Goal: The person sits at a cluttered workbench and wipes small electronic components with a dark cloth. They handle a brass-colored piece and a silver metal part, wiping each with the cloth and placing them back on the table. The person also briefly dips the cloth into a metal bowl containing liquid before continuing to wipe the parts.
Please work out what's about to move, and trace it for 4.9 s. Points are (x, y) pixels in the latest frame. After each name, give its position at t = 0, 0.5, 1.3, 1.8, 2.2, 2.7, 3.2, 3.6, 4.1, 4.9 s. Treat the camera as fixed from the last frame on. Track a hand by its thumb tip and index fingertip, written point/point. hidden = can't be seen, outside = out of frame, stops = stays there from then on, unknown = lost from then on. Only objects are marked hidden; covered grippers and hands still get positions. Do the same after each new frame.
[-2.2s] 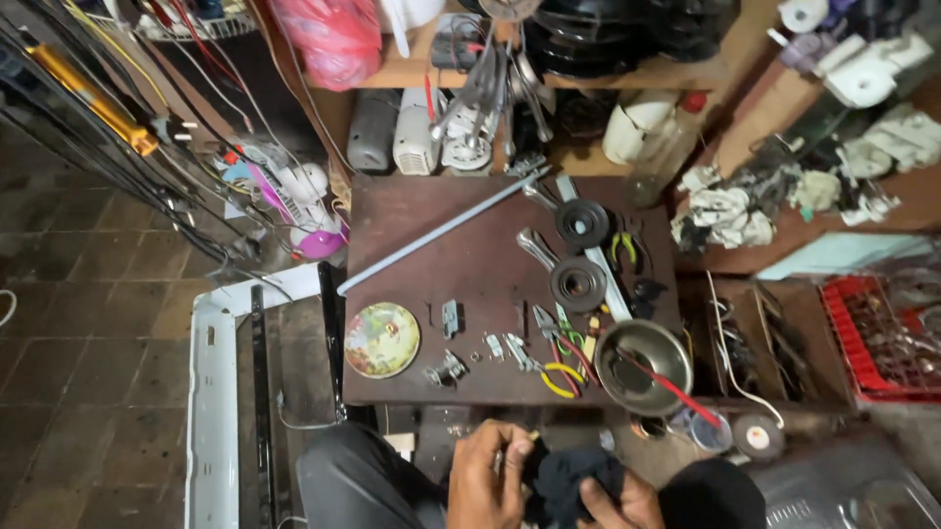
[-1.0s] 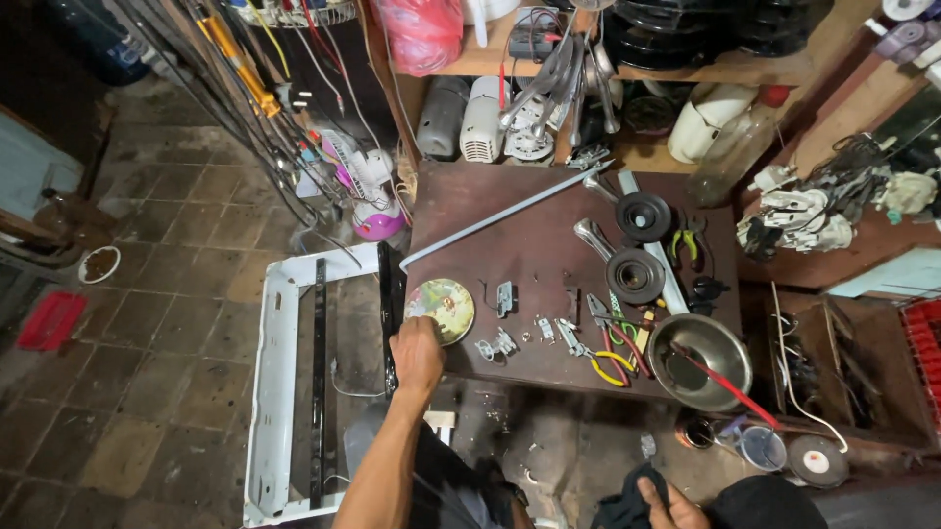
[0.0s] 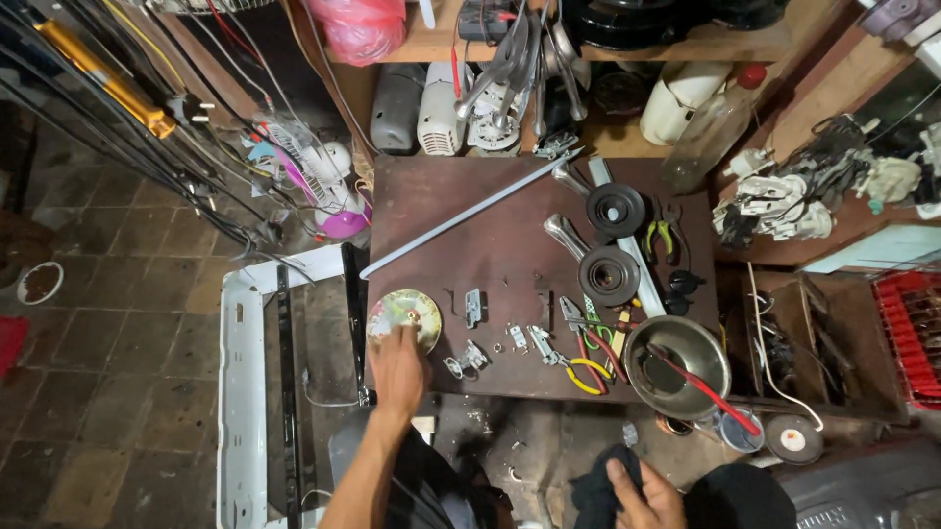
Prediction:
dark cloth: (600, 488) (561, 298) (677, 330) outside outside outside (534, 467) (503, 456) (511, 432) (585, 399)
silver metal valve body: (466, 360) (464, 363) (537, 455) (604, 513) outside (550, 511) (517, 498) (500, 484) (516, 458) (602, 426)
red-handled brush: (706, 391) (706, 391) (706, 391) (706, 391) (706, 391) (706, 391) (706, 391) (706, 391) (674, 369) (722, 398)
left hand: (403, 358)/(418, 326) (447, 371)/(455, 368) (503, 449)/(504, 414) (571, 507)/(574, 462) outside/(586, 491) (545, 488)/(554, 459) (519, 474)/(514, 482) (495, 462)/(502, 466) (504, 437)/(507, 447) (585, 407)/(580, 387)
right hand: (612, 462)/(601, 466) (581, 277)/(573, 284) (752, 344)/(742, 329) outside/(687, 525) outside outside (616, 480)/(611, 491) (575, 360)/(574, 336) (695, 394)/(688, 385) (740, 417)/(732, 413)

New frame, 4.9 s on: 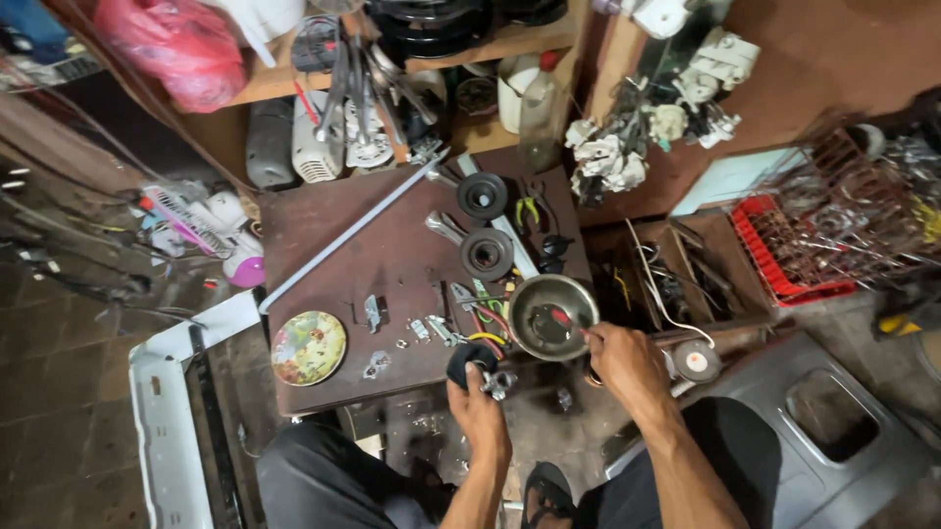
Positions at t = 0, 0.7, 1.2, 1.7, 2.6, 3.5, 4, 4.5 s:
dark cloth: (469, 361) (503, 320) (513, 313) (489, 353) (511, 345) (518, 395) (521, 421) (494, 459)
silver metal valve body: (497, 384) (527, 352) (529, 349) (492, 380) (527, 388) (496, 384) (482, 382) (442, 446)
red-handled brush: (573, 326) (573, 369) (567, 367) (582, 332) stops
left hand: (467, 367)/(465, 353) (505, 327)/(507, 320) (514, 314)/(515, 310) (477, 347)/(489, 344) (504, 341)/(519, 336) (542, 290)/(541, 269) (465, 345)/(482, 353) (414, 408)/(431, 403)
right hand: (590, 339)/(588, 338) (596, 381)/(589, 379) (589, 381)/(584, 382) (606, 343)/(593, 339) (516, 404)/(512, 337) unknown

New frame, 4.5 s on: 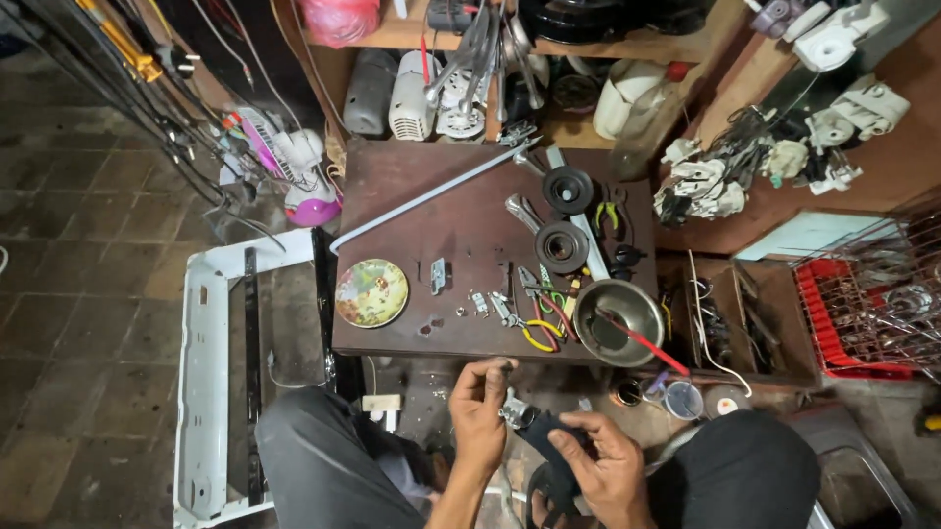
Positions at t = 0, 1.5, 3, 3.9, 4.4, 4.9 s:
dark cloth: (551, 438) (556, 434) (563, 447) (564, 449) (559, 435) (540, 455)
silver metal valve body: (513, 410) (529, 412) (523, 418) (545, 410) (529, 398) (523, 385)
left hand: (495, 368)/(508, 368) (516, 372)/(522, 378) (537, 423)/(534, 416) (542, 407)/(535, 405) (527, 403)/(520, 399) (517, 397)/(511, 390)
right hand: (559, 434)/(566, 418) (563, 434)/(566, 421) (556, 443)/(552, 416) (561, 423)/(559, 416) (568, 424)/(569, 412) (550, 435)/(543, 429)

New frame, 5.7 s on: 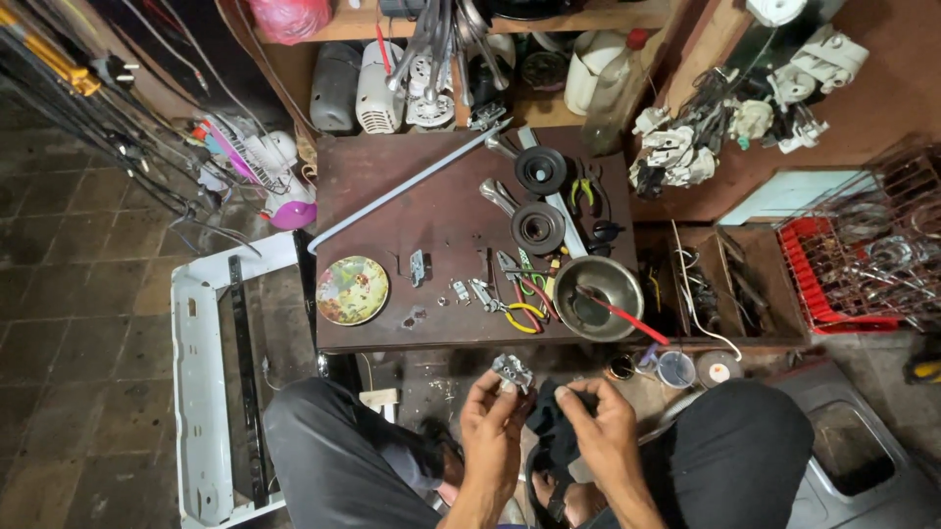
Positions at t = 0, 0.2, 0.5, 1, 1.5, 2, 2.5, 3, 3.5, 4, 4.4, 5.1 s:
dark cloth: (556, 417) (556, 404) (559, 417) (560, 441) (561, 432) (568, 412) (572, 396) (577, 409) (561, 406) (563, 402) (554, 398) (578, 402)
silver metal valve body: (512, 373) (519, 373) (537, 378) (524, 401) (531, 406) (514, 400) (521, 395) (518, 401) (506, 398) (508, 389) (516, 392) (523, 401)
left hand: (514, 388)/(503, 373) (526, 396)/(513, 377) (527, 396)/(531, 393) (523, 406)/(522, 385) (532, 413)/(533, 392) (512, 401)/(516, 396) (517, 397)/(519, 404) (508, 396)/(525, 394) (498, 394)/(507, 401) (492, 386)/(493, 389) (505, 392)/(506, 391) (512, 393)/(515, 397)
right hand: (563, 390)/(568, 389) (540, 396)/(549, 385) (551, 394)/(558, 375) (563, 397)/(564, 390) (546, 412)/(550, 408) (564, 393)/(571, 391) (573, 382)/(579, 381) (572, 382)/(578, 384) (570, 399)/(570, 380) (588, 383)/(593, 372) (562, 403)/(567, 386) (579, 389)/(578, 369)

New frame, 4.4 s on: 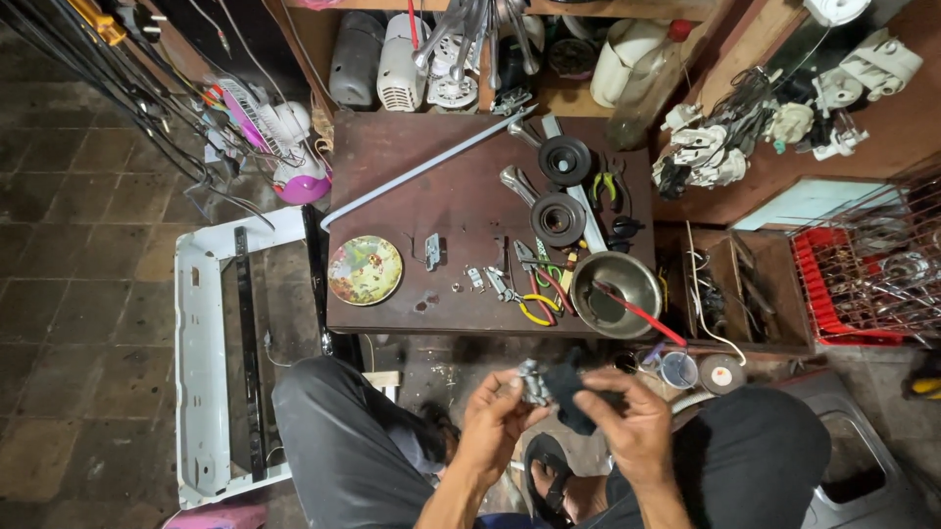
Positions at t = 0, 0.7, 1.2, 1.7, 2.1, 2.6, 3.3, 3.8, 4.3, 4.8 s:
dark cloth: (573, 394) (594, 398) (588, 390) (559, 435) (488, 388) (490, 376) (477, 352) (548, 409) (522, 383) (563, 391)
silver metal valve body: (532, 385) (539, 394) (540, 403) (529, 468) (483, 446) (470, 419) (456, 386) (501, 432) (468, 416) (419, 373)
red-handled screwdriver: (553, 284) (553, 284) (553, 284) (553, 284) (553, 284) (539, 286) (512, 290) (592, 363) (590, 382) (645, 361)
left hand: (522, 384)/(522, 383) (528, 386)/(531, 390) (521, 396)/(529, 389) (528, 438)/(542, 445) (481, 422)/(498, 426) (462, 401)/(483, 405) (457, 391)/(464, 367) (505, 423)/(517, 411) (478, 392)/(482, 393) (420, 375)/(430, 351)
right hand: (581, 399)/(587, 383) (597, 386)/(596, 366) (609, 376)/(598, 356) (556, 413)/(544, 384) (550, 338)/(547, 328) (552, 261)/(550, 272) (530, 264)/(524, 264) (588, 338)/(573, 332) (546, 395)/(539, 379) (610, 358)/(605, 355)

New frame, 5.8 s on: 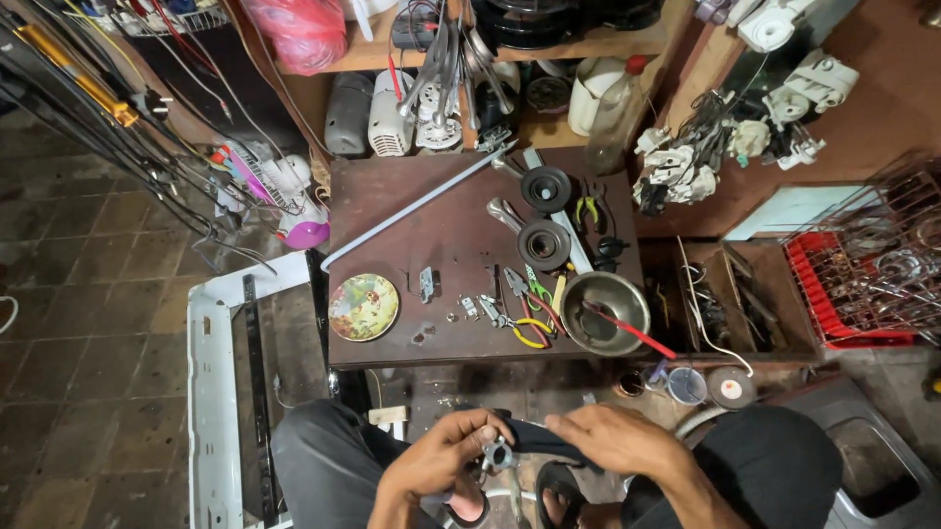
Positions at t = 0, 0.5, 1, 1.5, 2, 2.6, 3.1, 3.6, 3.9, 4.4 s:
dark cloth: (541, 439) (535, 438) (509, 415) (519, 449) (509, 405) (512, 398) (516, 377) (520, 405) (512, 405) (504, 389)
silver metal valve body: (496, 454) (475, 426) (484, 421) (499, 413) (484, 372) (473, 380) (475, 383) (454, 364) (470, 370) (471, 370)
left hand: (498, 427)/(512, 445) (471, 410)/(485, 417) (481, 402)/(489, 411) (501, 403)/(504, 400) (484, 384)/(488, 373) (495, 390)/(496, 361) (475, 389)/(487, 377) (436, 364)/(462, 351) (450, 366)/(483, 356) (460, 372)/(445, 358)
right hand: (547, 418)/(580, 435) (539, 421)/(593, 426) (528, 429)/(533, 417) (516, 419)/(538, 438) (507, 409)/(522, 423) (510, 411)/(519, 432) (506, 414)/(518, 432) (527, 394)/(536, 422) (521, 403)/(534, 421) (510, 404)/(524, 411)

